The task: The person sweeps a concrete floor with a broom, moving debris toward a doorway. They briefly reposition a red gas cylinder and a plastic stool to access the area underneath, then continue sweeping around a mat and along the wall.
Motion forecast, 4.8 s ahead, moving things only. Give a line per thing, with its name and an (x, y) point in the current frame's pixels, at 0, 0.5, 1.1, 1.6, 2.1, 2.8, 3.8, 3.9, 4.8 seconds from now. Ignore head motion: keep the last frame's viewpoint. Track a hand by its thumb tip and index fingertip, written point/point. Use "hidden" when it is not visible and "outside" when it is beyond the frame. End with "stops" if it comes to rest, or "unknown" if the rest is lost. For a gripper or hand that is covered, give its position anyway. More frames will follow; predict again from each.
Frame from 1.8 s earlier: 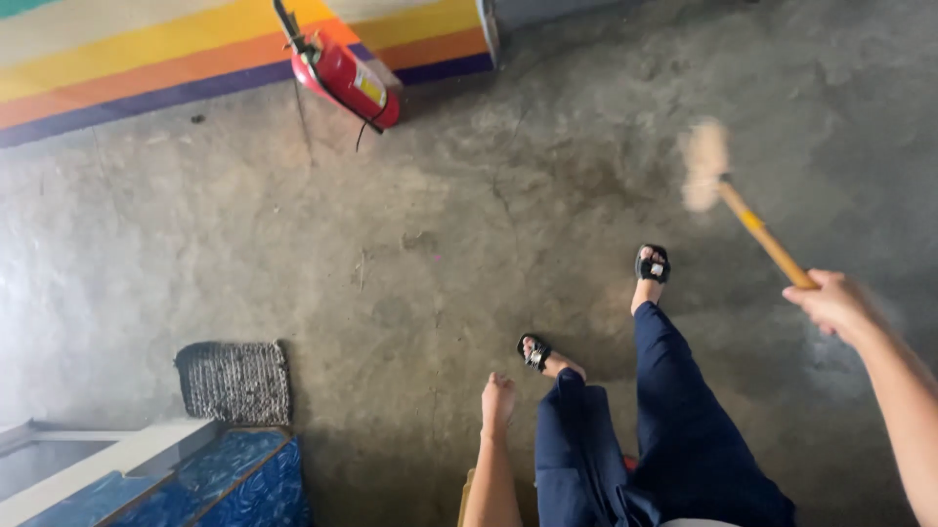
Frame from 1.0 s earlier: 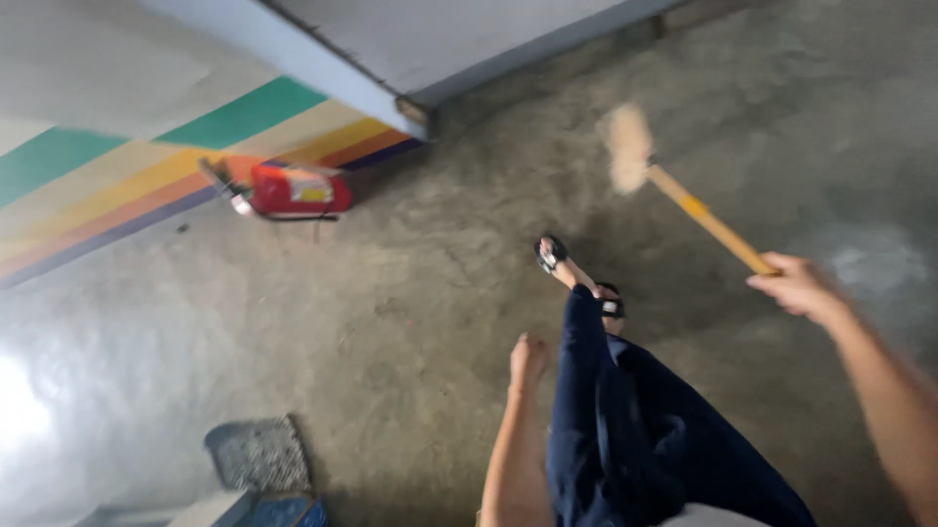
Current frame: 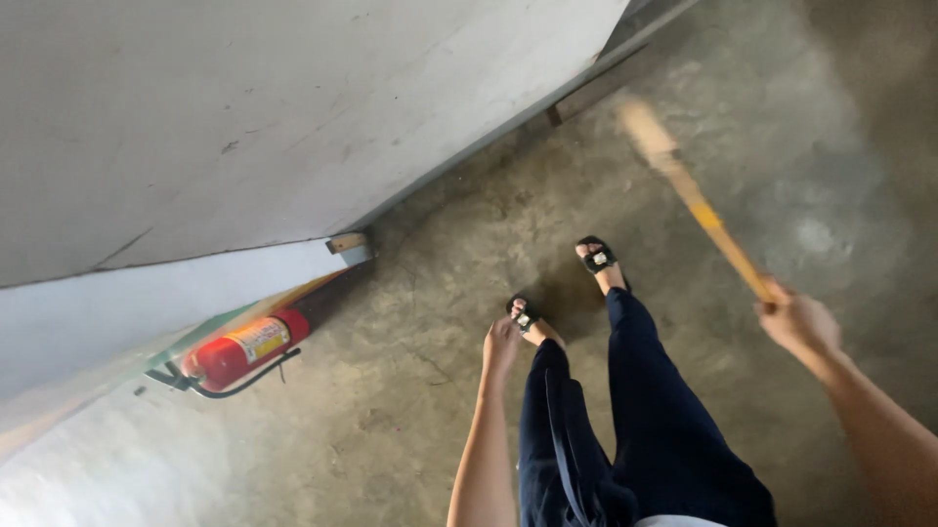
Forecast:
soft broom with yellow handle: (698, 205) (602, 174) (572, 145) (531, 170) (411, 286) (358, 291) (342, 458) (328, 450) (274, 399)
left hand: (514, 323)/(514, 320) (563, 286)/(564, 281) (539, 317)/(533, 315) (540, 339)/(533, 335) (448, 407)/(443, 405) (448, 448)/(446, 446) (474, 465)/(473, 462) (478, 463)/(478, 461) (398, 420)/(399, 425)
right hand: (755, 304)/(757, 276) (620, 237)/(626, 234) (628, 193)/(624, 182) (591, 212)/(589, 196) (478, 297)/(471, 283) (408, 306)/(404, 290) (379, 431)/(382, 427) (369, 429)/(370, 427) (307, 385)/(309, 380)

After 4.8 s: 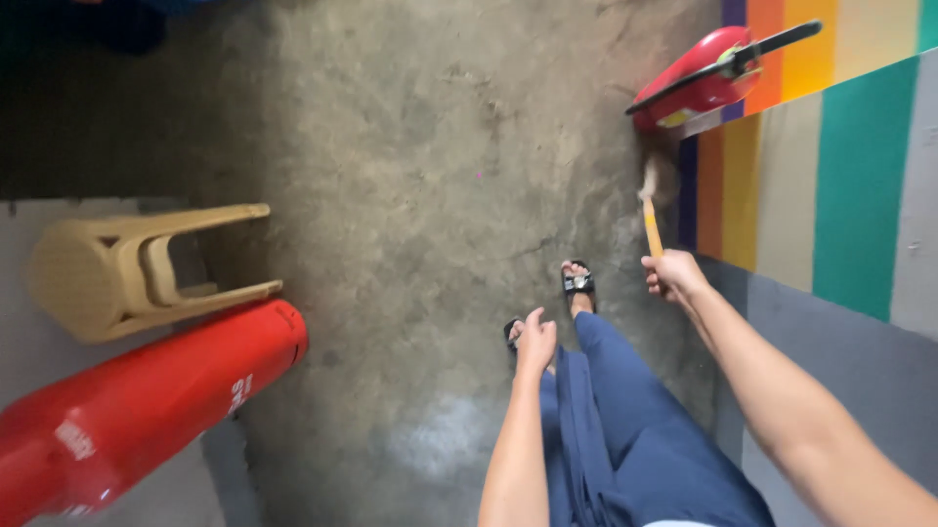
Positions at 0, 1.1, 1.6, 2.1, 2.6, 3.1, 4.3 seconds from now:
soft broom with yellow handle: (649, 209) (515, 311) (490, 190) (458, 206) (362, 365) (360, 210) (216, 270)
left hand: (550, 325)/(538, 311) (513, 339)/(506, 328) (510, 353)/(503, 346) (423, 346)/(418, 337) (399, 384)/(393, 381) (388, 382)/(383, 382) (327, 302)/(318, 308)
right hand: (648, 268)/(654, 277) (553, 347)/(559, 351) (543, 259)/(549, 261) (511, 246)/(510, 248) (403, 393)/(407, 394) (400, 257)/(403, 256) (267, 277)/(268, 280)

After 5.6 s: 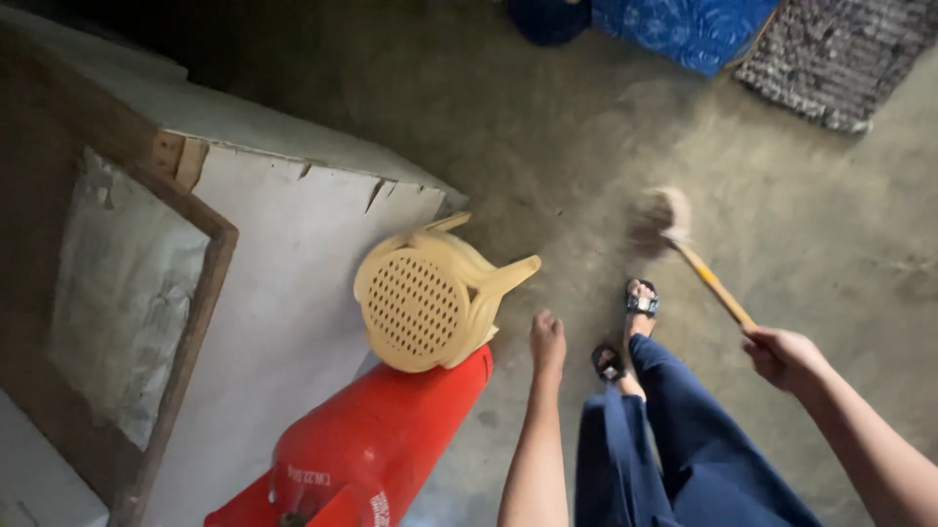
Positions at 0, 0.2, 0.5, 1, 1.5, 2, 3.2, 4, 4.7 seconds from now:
soft broom with yellow handle: (699, 268) (700, 215) (557, 179) (783, 158) (651, 80) (770, 114) outside outside (924, 395)
left hand: (558, 316)/(549, 306) (587, 283)/(575, 272) (568, 250)/(554, 239) (559, 242)/(551, 233) (545, 206)/(542, 197) (626, 190)/(622, 179) (866, 218)/(847, 211) outside outside
right hand: (735, 321)/(741, 332) (668, 283)/(665, 285) (605, 251)/(601, 250) (697, 219)/(701, 222) (650, 161)/(647, 160) (728, 212)/(724, 219) outside outside/(929, 393) (886, 340)/(880, 346)

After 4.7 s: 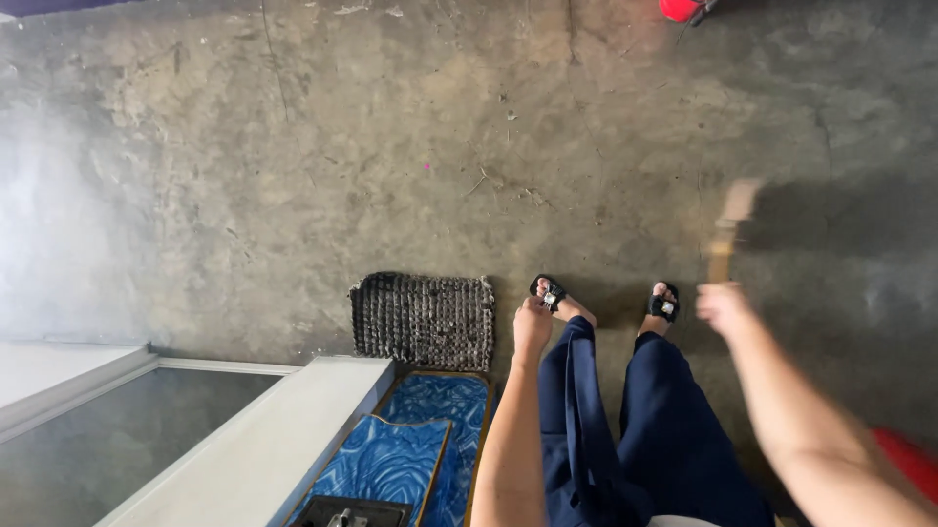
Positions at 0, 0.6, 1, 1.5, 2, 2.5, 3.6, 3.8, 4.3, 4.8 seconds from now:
soft broom with yellow handle: (725, 239) (724, 213) (524, 231) (569, 208) (646, 107) outside outside outside (393, 75) outside
left hand: (542, 306)/(539, 298) (532, 324)/(529, 315) (515, 318)/(510, 305) (519, 292)/(514, 285) (584, 251)/(576, 241) (681, 113)/(678, 112) (540, 164)/(535, 160) (485, 190)/(483, 188) (438, 151)/(437, 151) (435, 195)/(431, 194)
right hand: (691, 288)/(699, 289) (713, 303)/(727, 287) (533, 278)/(540, 280) (545, 260)/(549, 259) (714, 158)/(708, 163) (914, 30)/(924, 30) (603, 34)/(606, 32) (621, 38)/(618, 36) (446, 107)/(443, 111) (585, 50)/(596, 49)

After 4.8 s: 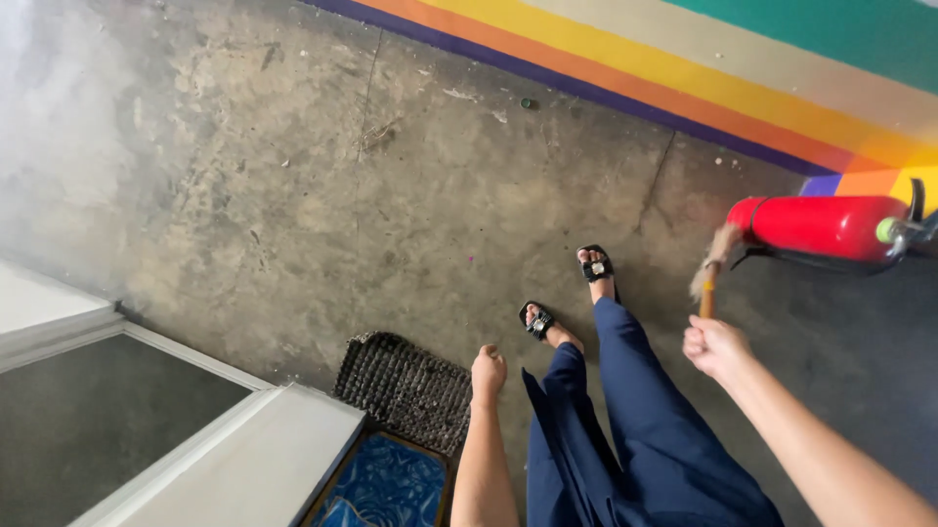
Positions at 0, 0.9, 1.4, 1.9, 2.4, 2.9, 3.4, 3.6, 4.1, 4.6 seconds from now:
soft broom with yellow handle: (711, 277) (792, 147) (661, 160) (480, 107) (472, 136) (388, 63) (290, 145) (341, 251) (416, 296) (422, 315)
left hand: (499, 350)/(493, 341) (574, 261)/(568, 251) (589, 219)/(582, 211) (499, 268)/(488, 263) (427, 245)/(421, 242) (447, 279)/(442, 282) (465, 221)/(452, 236) (477, 244)/(468, 261) (531, 287)/(532, 294) (539, 256)/(541, 260)
right hand: (684, 313)/(693, 317) (782, 150)/(793, 152) (719, 208)/(723, 211) (530, 147)/(534, 146) (467, 161)/(472, 161) (423, 95)/(427, 94) (386, 156)/(378, 150) (431, 216)/(429, 220) (434, 238)/(438, 239) (448, 244)/(457, 244)

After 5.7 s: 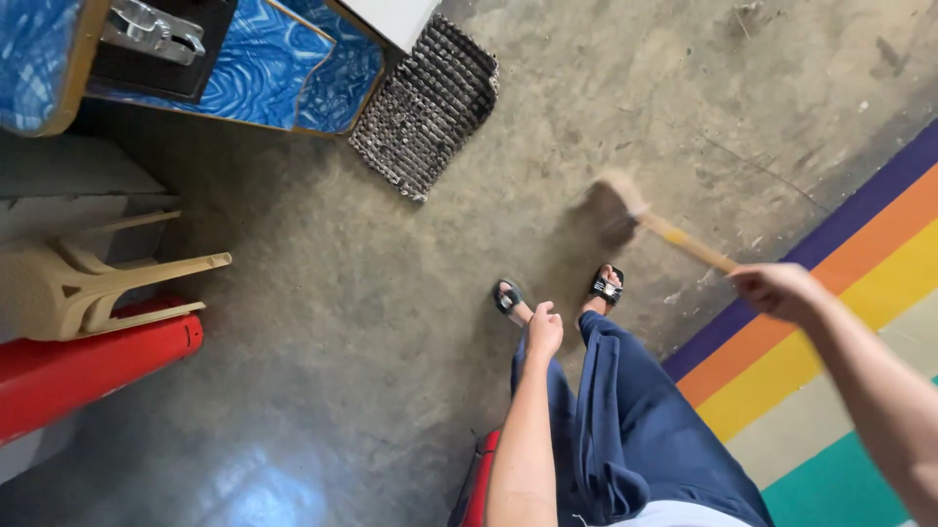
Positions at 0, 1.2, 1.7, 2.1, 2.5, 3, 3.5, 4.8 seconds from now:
soft broom with yellow handle: (664, 230) (559, 153) (390, 223) (499, 85) (539, 63) (390, 88) outside outside
left hand: (554, 314)/(549, 302) (408, 285)/(408, 282) (434, 229)/(433, 225) (451, 215)/(439, 209) (475, 151)/(467, 143) (429, 141)/(410, 132) (404, 89)/(379, 72) (421, 13)/outside
right hand: (727, 275)/(738, 280) (560, 231)/(570, 220) (439, 256)/(441, 256) (514, 184)/(513, 177) (594, 112)/(588, 110) (443, 146)/(440, 145) (559, 6)/(559, 10) outside

